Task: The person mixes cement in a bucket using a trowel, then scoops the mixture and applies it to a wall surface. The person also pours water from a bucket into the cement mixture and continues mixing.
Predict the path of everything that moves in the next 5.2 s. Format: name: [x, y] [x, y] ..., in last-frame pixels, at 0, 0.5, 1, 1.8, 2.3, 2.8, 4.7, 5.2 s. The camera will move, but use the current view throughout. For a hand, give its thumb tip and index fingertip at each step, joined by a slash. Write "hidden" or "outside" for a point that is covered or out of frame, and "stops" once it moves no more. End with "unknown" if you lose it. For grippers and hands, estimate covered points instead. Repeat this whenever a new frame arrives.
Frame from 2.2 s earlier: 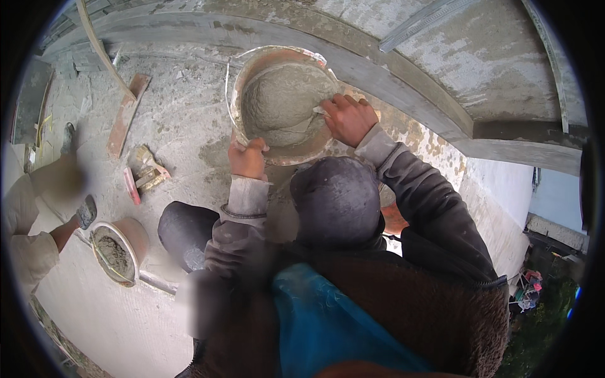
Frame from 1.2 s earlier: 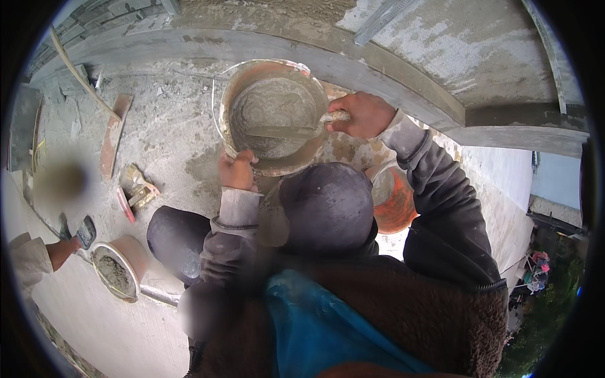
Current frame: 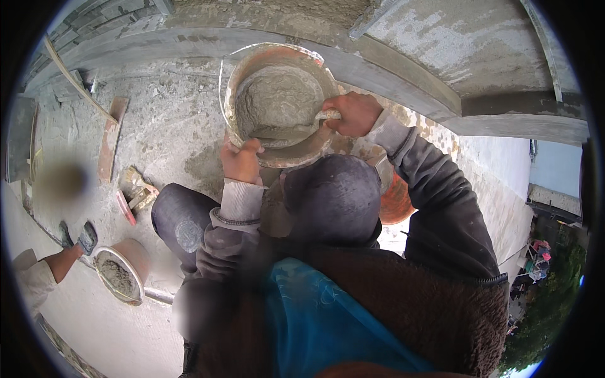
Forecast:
large cement-stained bucket with wire handle: [281, 104] [234, 114] [229, 114] [277, 123] [313, 14] [153, 10] [87, 54] hidden
steel trowel with wooden handle: [301, 129] [304, 59] outside [445, 29] [428, 67] outside hidden hidden
left hand: [255, 145]/[249, 127] [208, 161]/[199, 140] [178, 210]/[168, 156] [214, 226]/[194, 164] [222, 154]/[191, 84] [88, 113]/[99, 90] [35, 231]/[44, 156] unknown
right hand: [331, 123]/[328, 108] [373, 55]/[369, 31] unknown

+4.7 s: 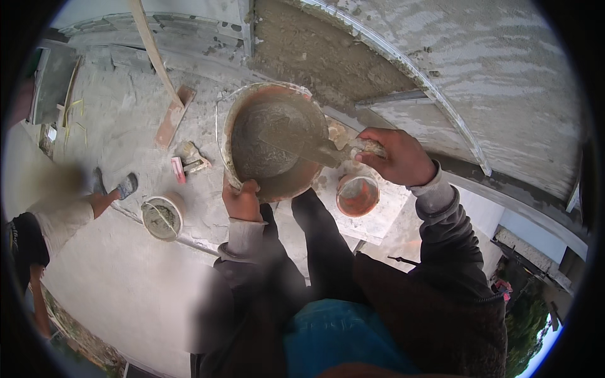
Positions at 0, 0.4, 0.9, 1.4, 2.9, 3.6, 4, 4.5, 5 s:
large cement-stained bucket with wire handle: [275, 142] [290, 117] [236, 144] [256, 102] [254, 78] [221, 115] [275, 44] [303, 83] [269, 164]
steel trowel with wooden handle: [323, 151] [332, 122] [309, 66] [295, 138] [316, 97] hidden [338, 162] [364, 102] [393, 20]
left hand: [253, 184]/[240, 158] [266, 175]/[243, 149] [217, 190]/[204, 168] [220, 173]/[205, 133] [215, 191]/[168, 124] [186, 194]/[170, 162] [223, 163]/[188, 94] [258, 168]/[224, 121] [254, 208]/[236, 184]
right hand: [362, 158]/[361, 139] [362, 136]/[362, 118] [356, 54]/[349, 44] [351, 131]/[349, 105] [372, 120]/[376, 92] unknown

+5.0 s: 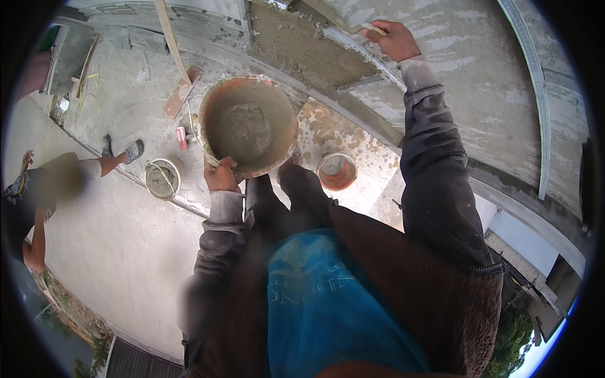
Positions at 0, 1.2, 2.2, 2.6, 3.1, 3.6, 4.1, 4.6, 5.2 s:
large cement-stained bucket with wire handle: [248, 127] [255, 118] [285, 75] [260, 120] [294, 99] [301, 101] [276, 135] [260, 138] [243, 166]
steel trowel with wooden handle: [340, 23] [325, 88] [335, 93] [380, 2] [305, 147] [327, 107] [354, 89] [315, 71] [264, 22]
left hand: [234, 157]/[223, 140] [239, 155]/[225, 136] [260, 132]/[242, 106] [241, 166]/[227, 141] [275, 158]/[249, 122] [278, 145]/[262, 119] [259, 171]/[246, 152] [247, 177]/[236, 162] [235, 196]/[226, 187]
right hand: [369, 38]/[374, 33] [380, 89]/[374, 77] [370, 116]/[378, 101] [443, 28]/[432, 29] [335, 151]/[337, 131] [357, 125]/[362, 112] [383, 89]/[381, 84] [331, 91]/[336, 79] [270, 42]/[276, 33]

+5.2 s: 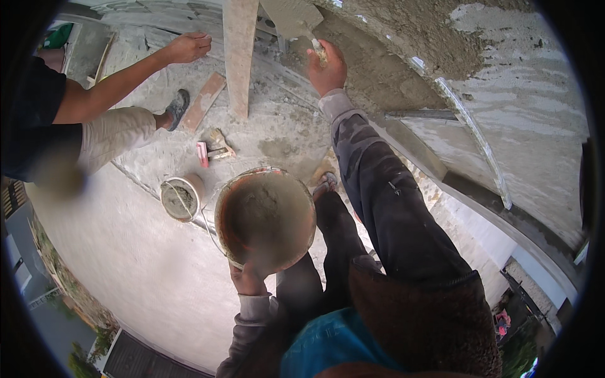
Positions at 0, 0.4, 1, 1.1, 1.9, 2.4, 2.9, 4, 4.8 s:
large cement-stained bucket with wire handle: [265, 219] [266, 214] [262, 212] [262, 212] [320, 195] [406, 196] [417, 183] [373, 229] [384, 245]
steel trowel with wooden handle: [301, 24] [338, 46] [385, 68] [398, 77] [537, 200] [431, 196] [393, 215] [350, 244] [370, 273]
left hand: [252, 258]/[241, 243] [250, 255]/[244, 239] [245, 254]/[237, 233] [245, 253]/[237, 232] [278, 233]/[275, 203] [366, 228]/[356, 186] [368, 206]/[376, 164] [324, 234]/[362, 201] [332, 242]/[372, 217]
right hand: [308, 52]/[317, 41] [344, 75]/[353, 65] [390, 100]/[400, 92] [404, 110]/[413, 102] [520, 241]/[523, 218] [436, 228]/[440, 208] [412, 240]/[416, 224] [335, 270]/[350, 258] [343, 278]/[338, 274]

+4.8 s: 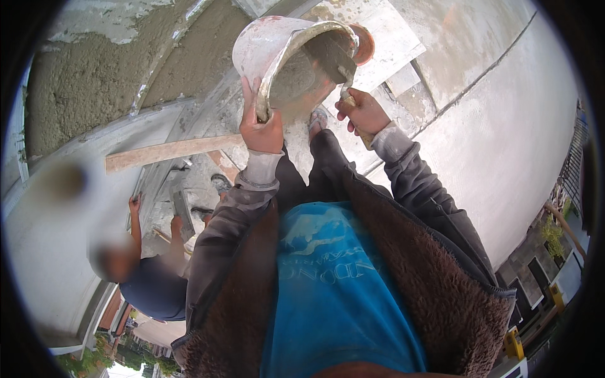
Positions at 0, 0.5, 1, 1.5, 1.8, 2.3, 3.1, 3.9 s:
large cement-stained bucket with wire handle: [293, 68] [261, 48] [201, 114] [194, 91] [210, 68] [214, 53] [171, 119] [198, 77]
steel trowel with wooden handle: [344, 79] [277, 70] [308, 24] [216, 32] [235, 79] [225, 86] [105, 52] [217, 99]
left hand: [272, 109]/[256, 79] [233, 84]/[225, 68] [182, 139]/[177, 126] [174, 119]/[170, 105] [185, 99]/[180, 76] [180, 85]/[176, 71] [165, 135]/[163, 122] [165, 109]/[158, 87]
right hand: [334, 106]/[335, 108] [279, 98]/[276, 104] [269, 24]/[272, 21] [191, 66]/[196, 65] [234, 98]/[250, 97] [225, 100]/[225, 112] [95, 65]/[102, 58] [221, 115]/[221, 128]

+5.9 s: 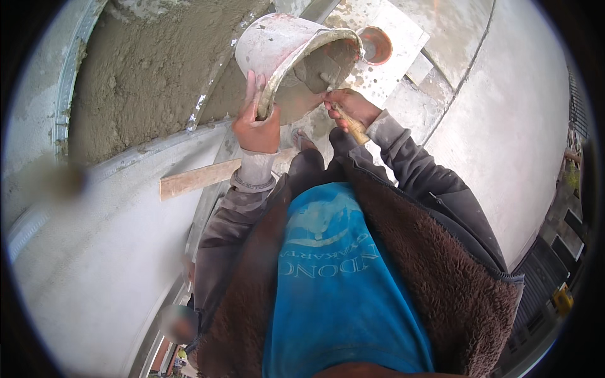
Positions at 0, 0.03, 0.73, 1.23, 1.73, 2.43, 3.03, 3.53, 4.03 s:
large cement-stained bucket with wire handle: [297, 64] [301, 64] [269, 86] [255, 100] [297, 40] [330, 40] [260, 88] [244, 90] [283, 45]
steel trowel with wooden handle: [328, 83] [323, 85] outside [283, 16] [297, 65] [323, 67] [367, 0] [267, 43] [298, 34]
left hand: [271, 99]/[258, 75] [272, 99]/[259, 75] [243, 115]/[234, 105] [239, 123]/[230, 115] [269, 64]/[261, 55] [297, 63]/[279, 40] [234, 107]/[224, 104] [230, 112]/[222, 109] [264, 62]/[244, 51]
right hand: [323, 94]/[326, 107] [322, 94]/[326, 106] [342, 8]/[334, 13] [265, 44]/[267, 46] [312, 77]/[318, 72] [327, 77]/[330, 90] [339, 6]/[333, 9] [261, 83]/[263, 81] [316, 68]/[317, 64]

